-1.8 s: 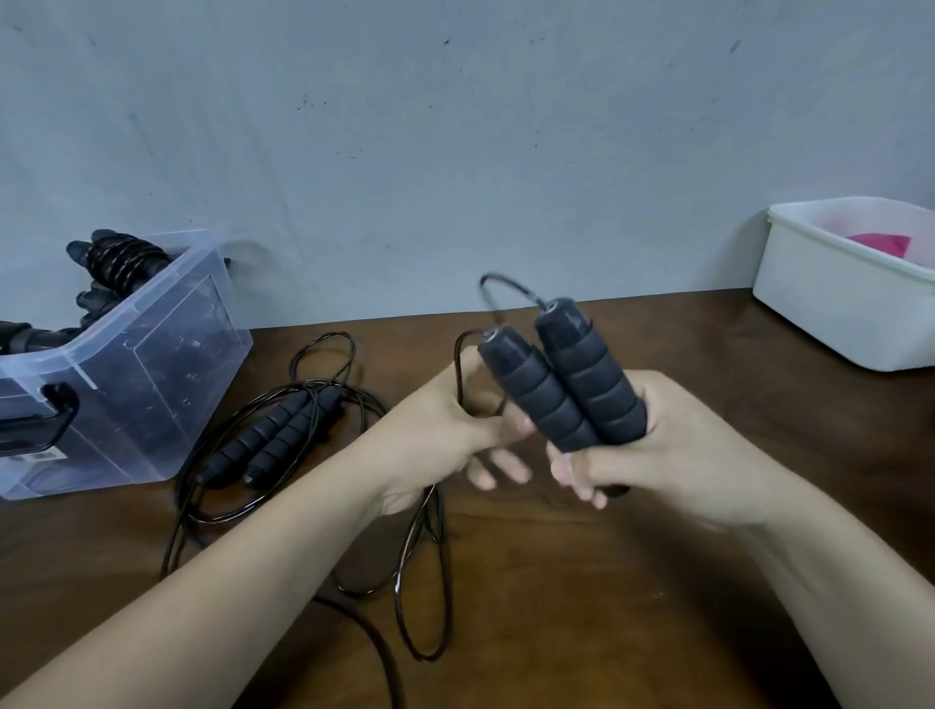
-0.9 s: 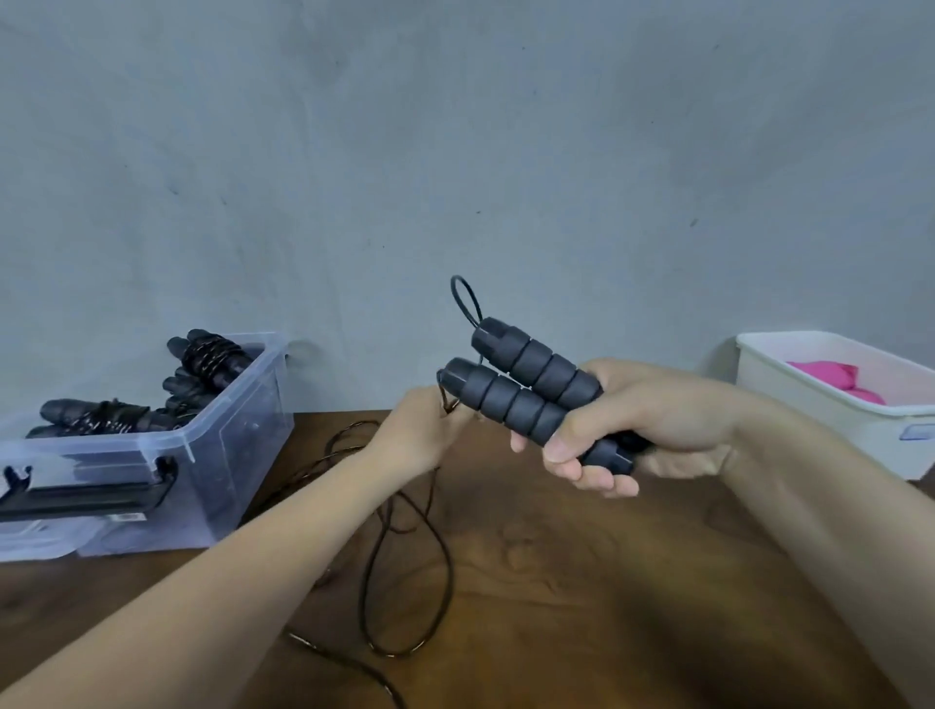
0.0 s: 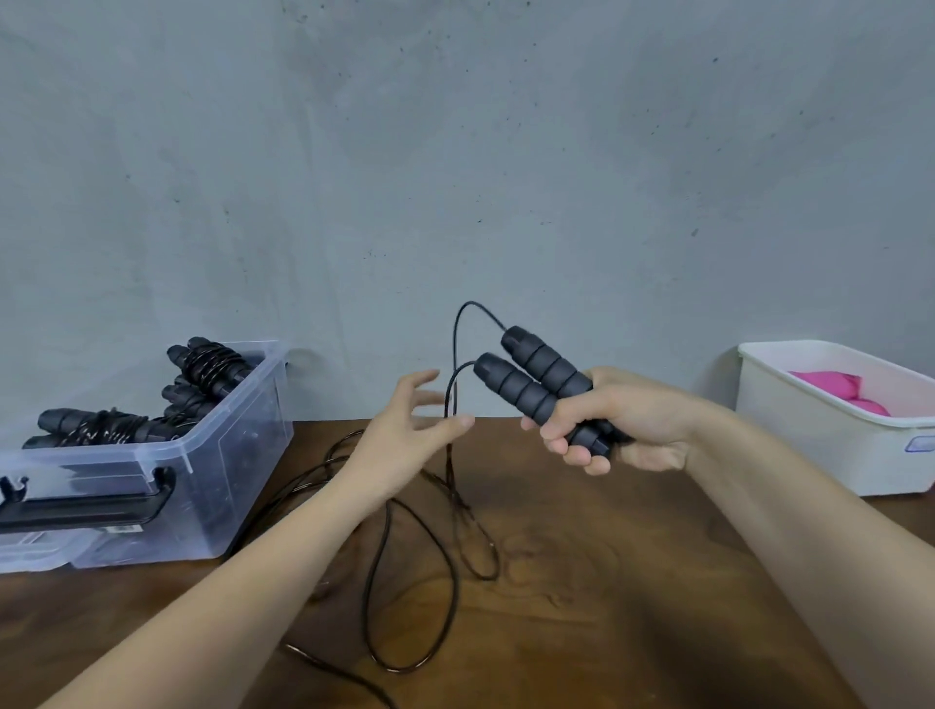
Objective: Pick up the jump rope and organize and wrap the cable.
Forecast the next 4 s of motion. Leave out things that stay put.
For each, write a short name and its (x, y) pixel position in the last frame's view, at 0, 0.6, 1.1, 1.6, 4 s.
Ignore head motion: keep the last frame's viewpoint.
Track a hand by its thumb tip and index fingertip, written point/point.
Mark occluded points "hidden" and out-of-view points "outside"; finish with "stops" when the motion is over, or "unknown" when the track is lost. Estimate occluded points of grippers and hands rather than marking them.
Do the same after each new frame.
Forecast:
black jump rope with foam handles: (544, 387) (513, 453) (504, 465) (523, 461) (473, 466)
left hand: (475, 415)/(442, 367) (492, 466)/(492, 477) (567, 556)/(533, 600) (518, 534)/(487, 554) (452, 410)/(434, 410)
right hand: (545, 439)/(528, 435) (542, 522)/(522, 515) (510, 517)/(494, 494) (546, 517)/(509, 440) (492, 517)/(482, 475)

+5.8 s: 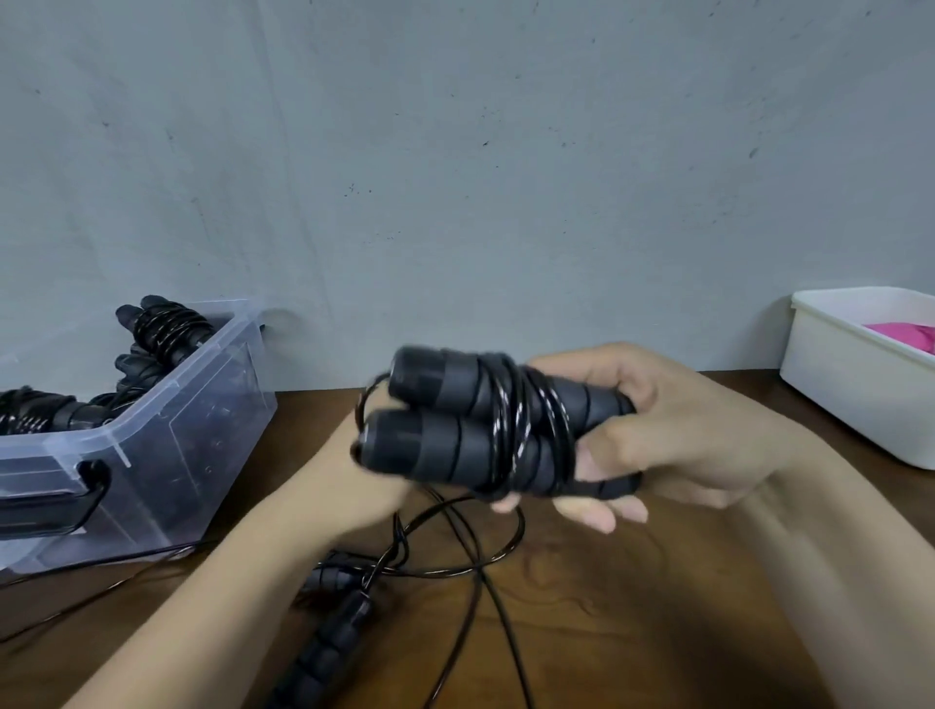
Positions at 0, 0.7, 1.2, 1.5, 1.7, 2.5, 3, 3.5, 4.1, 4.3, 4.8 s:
black jump rope with foam handles: (500, 425) (525, 306) (516, 483) (541, 522) (537, 497) (532, 311) (512, 449) (489, 430) (500, 340) (499, 393) (509, 495)
left hand: (254, 363)/(279, 326) (499, 407)/(469, 452) (502, 439)/(459, 458) (508, 430)/(448, 450) (500, 412)/(461, 435) (497, 420)/(446, 455) (481, 423)/(446, 446) unknown
right hand: (557, 499)/(494, 475) (549, 355)/(546, 315) (566, 499)/(541, 485) (597, 517)/(560, 509) (593, 490)/(547, 489) (555, 351)/(555, 330) (543, 465)/(523, 449) (556, 451)/(516, 441) (534, 353)/(556, 347) (520, 397)/(537, 379) (543, 454)/(527, 451)

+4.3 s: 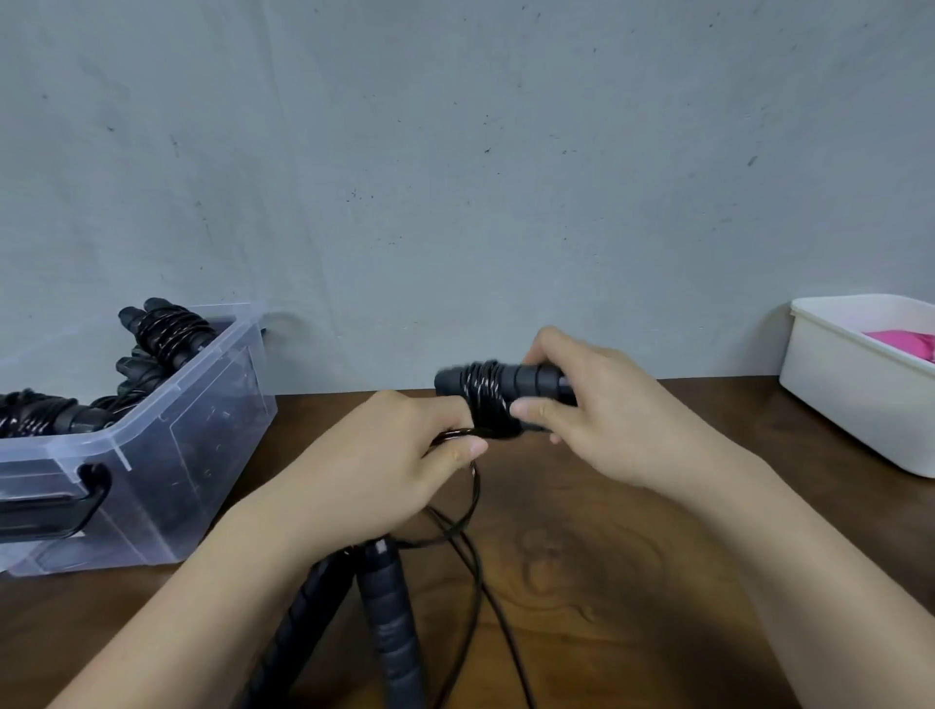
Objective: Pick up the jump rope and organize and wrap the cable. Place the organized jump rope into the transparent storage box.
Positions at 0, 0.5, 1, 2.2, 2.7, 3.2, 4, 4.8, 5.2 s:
black jump rope with foam handles: (500, 399) (509, 501) (472, 372) (455, 473) (424, 460) (436, 363) (188, 306) (121, 364) (105, 392)
left hand: (484, 437)/(454, 463) (500, 454)/(465, 455) (497, 432)/(479, 460) (471, 438)/(432, 446) unknown
right hand: (521, 402)/(538, 385) (543, 460)/(528, 457) (539, 356)/(507, 358) (485, 439)/(474, 433) (493, 411)/(495, 400) (496, 361)/(502, 357) (306, 340)/(300, 371) (358, 433)/(352, 440) (358, 433)/(351, 444)

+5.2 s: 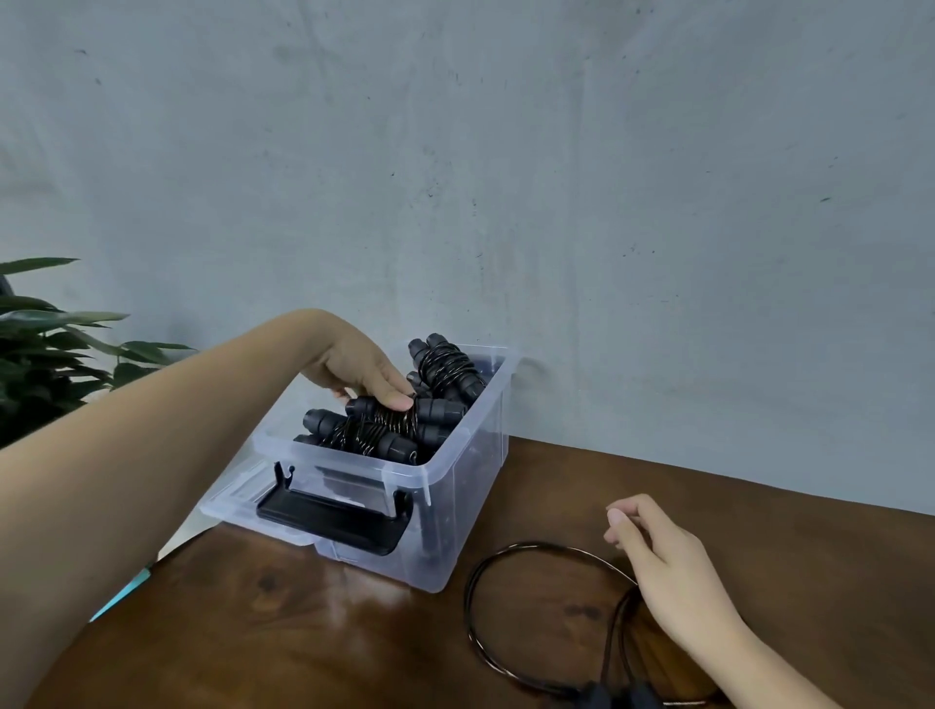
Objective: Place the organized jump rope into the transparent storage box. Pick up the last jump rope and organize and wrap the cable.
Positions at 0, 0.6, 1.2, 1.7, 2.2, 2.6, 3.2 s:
black jump rope with foam handles: (614, 693) (614, 693) (614, 693) (614, 693) (614, 693) outside outside
left hand: (406, 417)/(402, 426) (427, 407)/(419, 416) (434, 415)/(431, 423) (438, 376)/(432, 375) (544, 555)/(610, 560) outside outside
right hand: (618, 514)/(607, 523) (619, 517)/(609, 526) (623, 513)/(613, 522) (653, 525)/(646, 545) outside outside outside

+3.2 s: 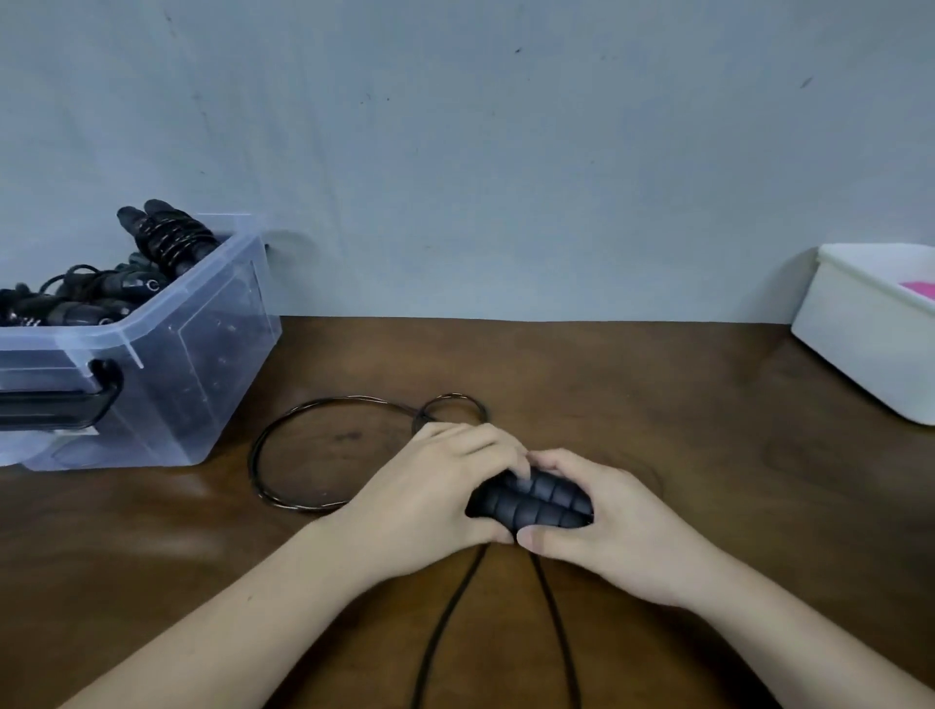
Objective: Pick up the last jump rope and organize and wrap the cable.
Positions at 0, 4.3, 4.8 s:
black jump rope with foam handles: (529, 503) (564, 444) (576, 432)
left hand: (518, 539)/(527, 477) (525, 516)/(488, 531) unknown
right hand: (518, 538)/(510, 463) (553, 444)/(569, 472) unknown

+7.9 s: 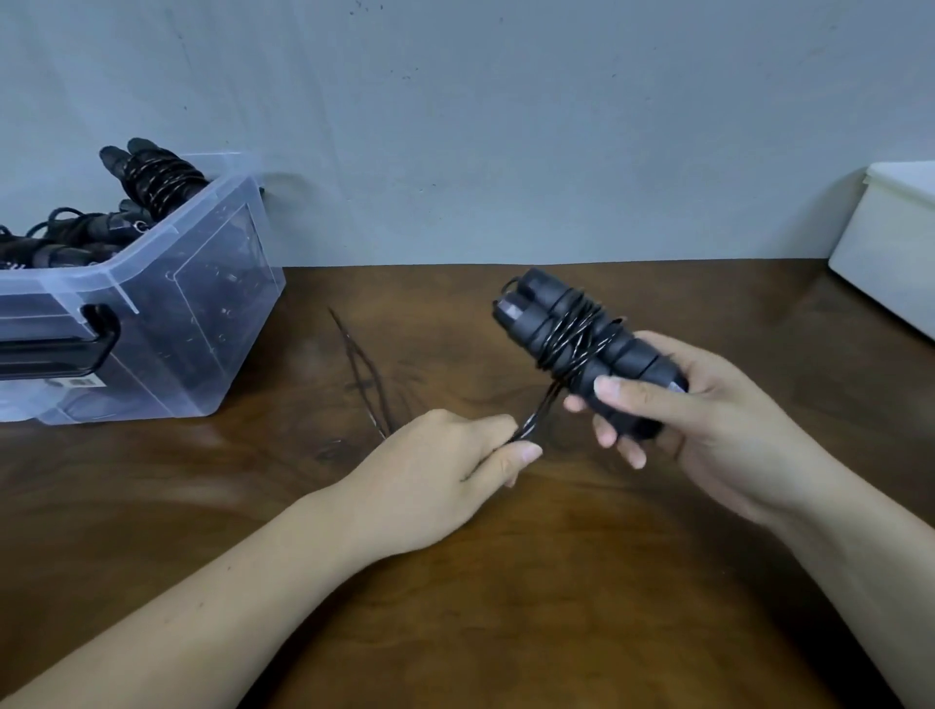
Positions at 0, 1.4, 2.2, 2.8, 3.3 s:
black jump rope with foam handles: (584, 348) (545, 396) (529, 471) (505, 531) (515, 426)
left hand: (534, 445)/(505, 483) (524, 438)/(503, 479) (522, 477)/(474, 463) (521, 468)/(483, 462) unknown
right hand: (602, 394)/(591, 376) (599, 423)/(583, 398) (566, 480)/(562, 456) (569, 521)/(554, 499) (580, 433)/(553, 413)

